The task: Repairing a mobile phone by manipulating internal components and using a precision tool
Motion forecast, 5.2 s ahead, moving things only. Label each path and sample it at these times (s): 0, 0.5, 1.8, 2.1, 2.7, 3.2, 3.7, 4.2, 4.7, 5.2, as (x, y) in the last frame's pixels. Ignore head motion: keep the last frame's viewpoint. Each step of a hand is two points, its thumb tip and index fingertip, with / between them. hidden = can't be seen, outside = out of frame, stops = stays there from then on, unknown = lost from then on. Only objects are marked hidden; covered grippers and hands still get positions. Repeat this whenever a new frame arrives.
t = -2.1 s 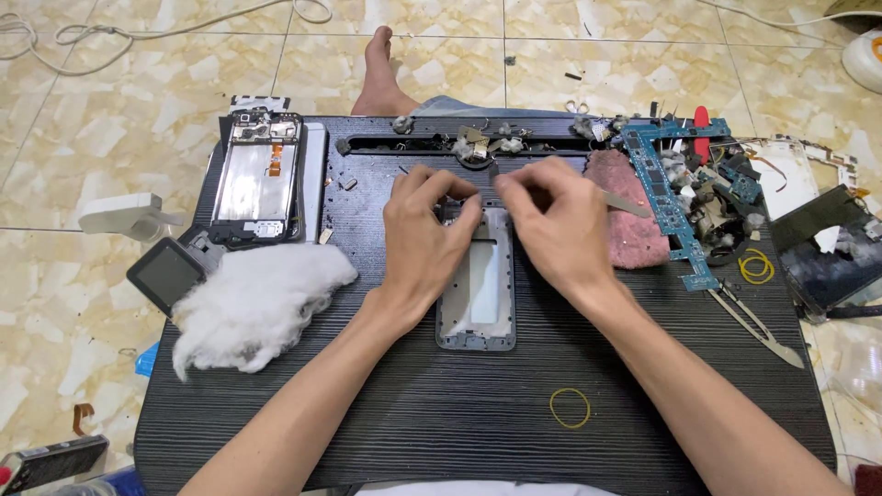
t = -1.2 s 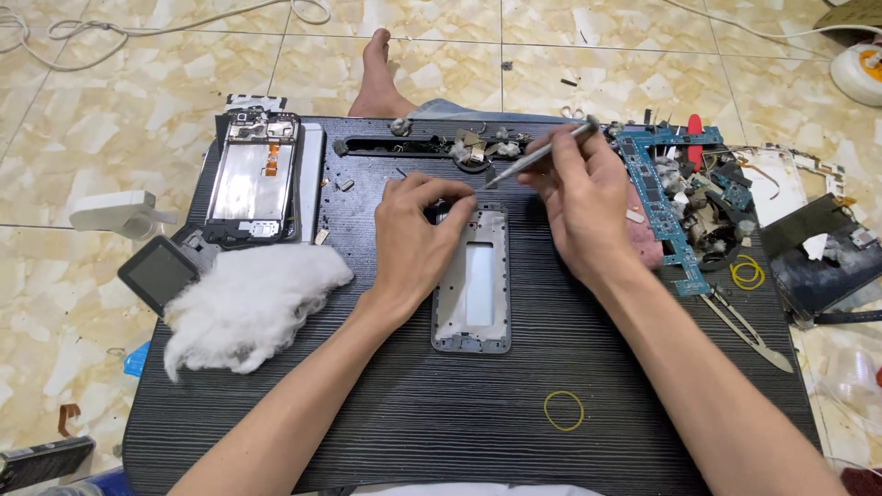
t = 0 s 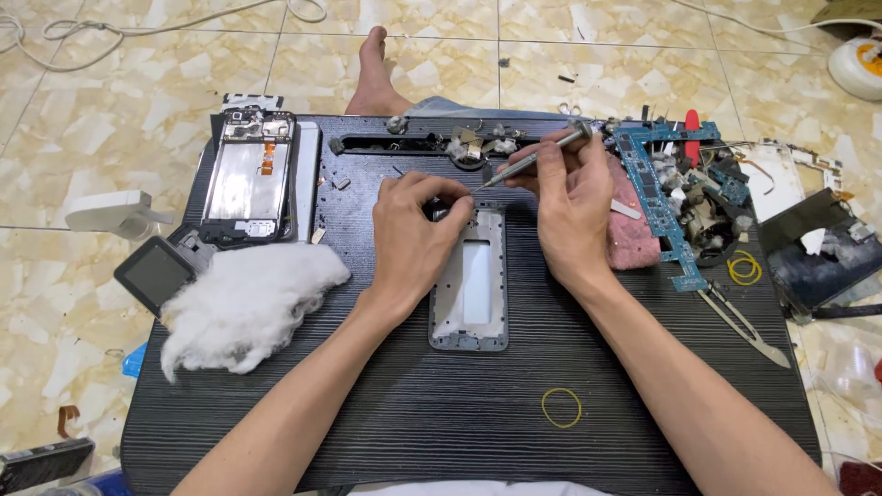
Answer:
gray precision screwdriver: (536, 157) (529, 161) (517, 165) (510, 167) (523, 160) (532, 156) (530, 159) (550, 156) (547, 170) (547, 171)
left hand: (468, 200)/(471, 196) (475, 208)/(478, 206) (465, 219)/(480, 206) (466, 219)/(481, 203) (475, 217)/(479, 200) (480, 209)/(478, 204) (478, 207)/(475, 205) (491, 208)/(495, 204) (505, 219)/(506, 215) (503, 227)/(504, 215)
right hand: (551, 143)/(550, 140) (533, 150)/(575, 104) (508, 168)/(555, 107) (504, 169)/(547, 107) (513, 164)/(569, 104) (525, 159)/(588, 102) (523, 160)/(584, 102) (534, 159)/(593, 100) (534, 173)/(580, 114) (536, 172)/(583, 113)

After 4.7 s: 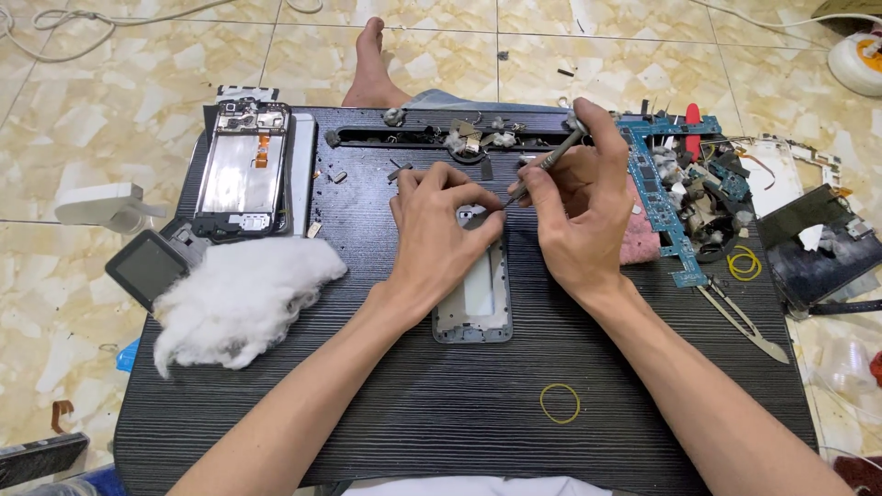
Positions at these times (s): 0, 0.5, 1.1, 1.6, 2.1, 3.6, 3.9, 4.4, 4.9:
gray precision screwdriver: (544, 164) (544, 164) (542, 167) (536, 168) (525, 170) (461, 137) (447, 147) (453, 145) (510, 152)
left hand: (501, 214)/(503, 210) (500, 222)/(501, 209) (501, 223)/(500, 204) (502, 226)/(500, 204) (502, 225)/(499, 205) (471, 230)/(432, 219) (462, 223)/(433, 215) (405, 194)/(391, 187) (445, 184)/(436, 167)
right hand: (530, 167)/(578, 106) (532, 166)/(581, 105) (531, 167)/(584, 104) (525, 173)/(566, 111) (519, 183)/(544, 115) (451, 134)/(492, 102) (437, 147)/(475, 109) (449, 147)/(486, 95) (509, 148)/(557, 115)

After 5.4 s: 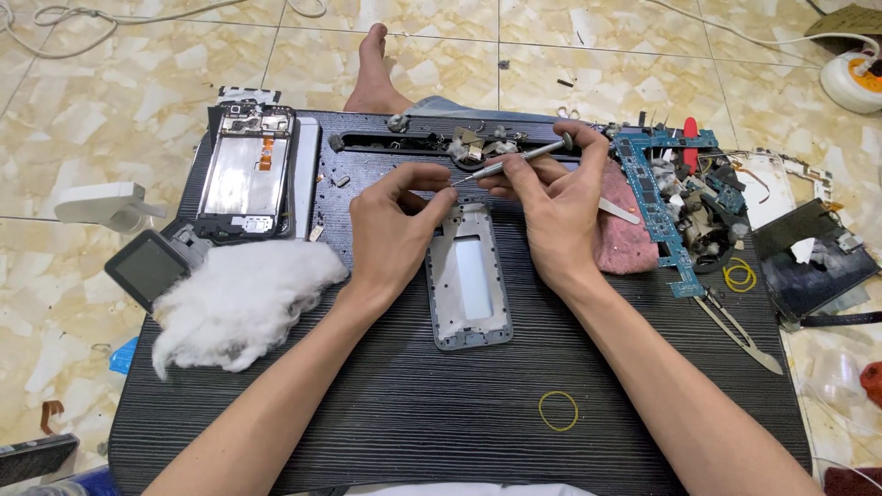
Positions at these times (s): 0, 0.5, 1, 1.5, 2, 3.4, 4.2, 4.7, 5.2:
left hand: (451, 190)/(450, 170) (458, 192)/(450, 170) (458, 190)/(448, 173) (450, 190)/(446, 171) (450, 192)/(447, 172) (449, 199)/(453, 181) (448, 195)/(444, 178) (462, 205)/(456, 181) (480, 227)/(453, 196)
right hand: (513, 157)/(560, 126) (513, 158)/(559, 127) (510, 159)/(558, 126) (523, 157)/(575, 125) (520, 160)/(572, 126) (507, 160)/(560, 109) (507, 163)/(562, 121) (499, 165)/(566, 105) (494, 174)/(548, 104)

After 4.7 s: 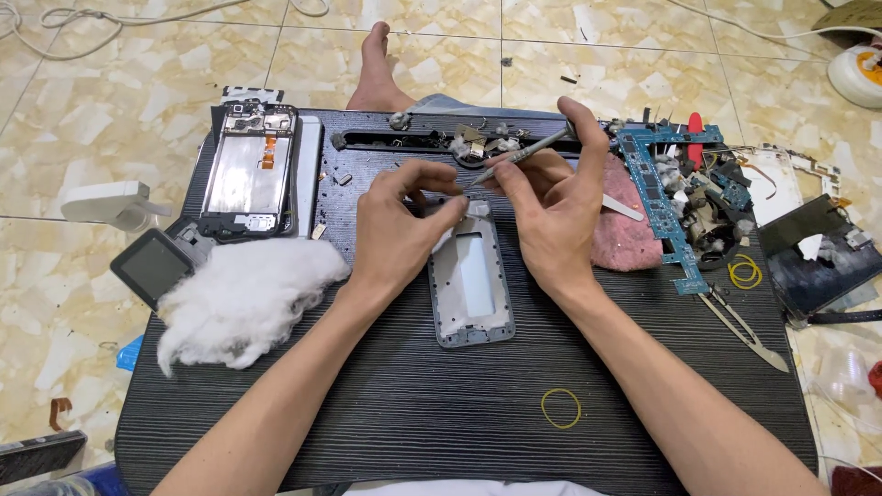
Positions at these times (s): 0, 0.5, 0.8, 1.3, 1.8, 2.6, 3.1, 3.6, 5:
gray precision screwdriver: (518, 157) (507, 163) (498, 165) (475, 161) (474, 164) (480, 161) (480, 163) (479, 162) (464, 172)
left hand: (465, 202)/(459, 178) (483, 224)/(456, 193) (482, 226)/(455, 196) (475, 227)/(457, 200) (472, 229)/(451, 203) (477, 225)/(458, 201) (474, 227)/(455, 206) (476, 227)/(450, 201) (474, 232)/(443, 203)
right hand: (502, 162)/(569, 101) (497, 171)/(551, 99) (489, 174)/(529, 104) (467, 176)/(481, 104) (453, 172)/(480, 112) (459, 172)/(494, 107) (458, 181)/(490, 106) (464, 175)/(490, 99) (449, 180)/(458, 119)

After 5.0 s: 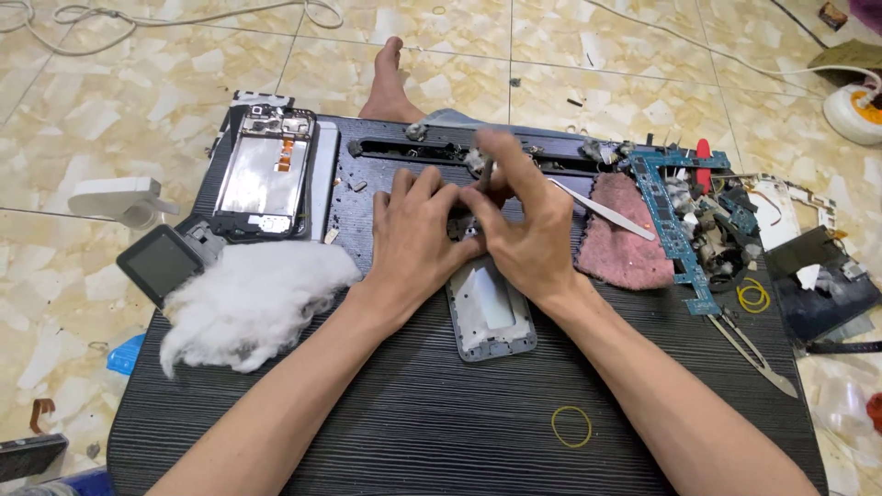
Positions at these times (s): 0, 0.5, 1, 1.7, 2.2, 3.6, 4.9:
gray precision screwdriver: (484, 182) (491, 178) (492, 180) (496, 177) (528, 164) (483, 170) (508, 177)
left hand: (487, 243)/(458, 213) (486, 241)/(458, 214) (490, 241)/(461, 214) (488, 239)/(464, 217) (499, 235)/(458, 188) (438, 221)/(417, 213) (476, 237)/(441, 209)
right hand: (468, 190)/(483, 130) (475, 185)/(505, 122) (476, 184)/(510, 122) (482, 184)/(517, 116) (506, 163)/(565, 107) (472, 163)/(517, 129) (508, 171)/(558, 139)

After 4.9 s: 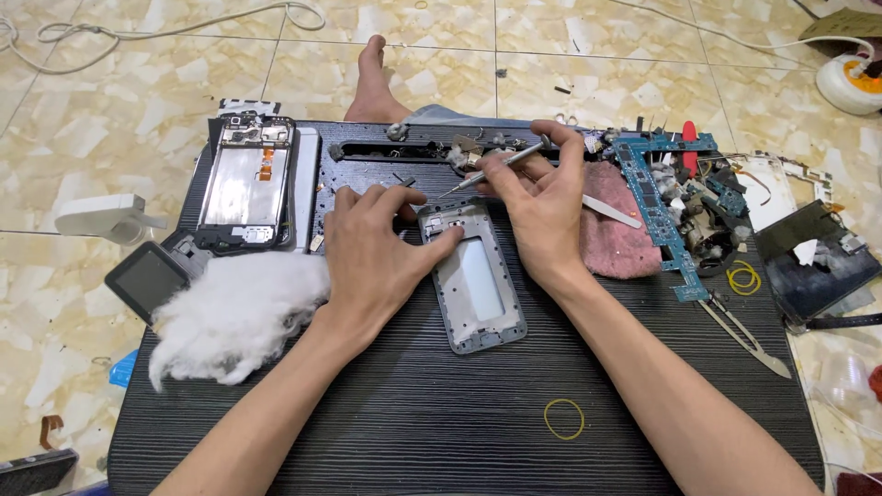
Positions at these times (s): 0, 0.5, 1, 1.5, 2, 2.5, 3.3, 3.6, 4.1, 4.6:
gray precision screwdriver: (491, 169) (494, 160) (505, 163) (503, 165) (453, 188) (453, 187) (469, 174) (482, 170) stops
left hand: (460, 232)/(424, 206) (407, 222)/(399, 204) (403, 212)/(401, 210) (402, 223)/(388, 206) (399, 223)/(389, 215) (398, 221)/(390, 211) (413, 212)/(410, 208) (423, 207)/(420, 206) stops
right hand: (491, 163)/(538, 127) (484, 164)/(527, 128) (499, 162)/(542, 137) (498, 163)/(540, 136) (451, 186)/(476, 162) (448, 191)/(469, 162) (469, 173)/(496, 143) (477, 168)/(507, 137) stops

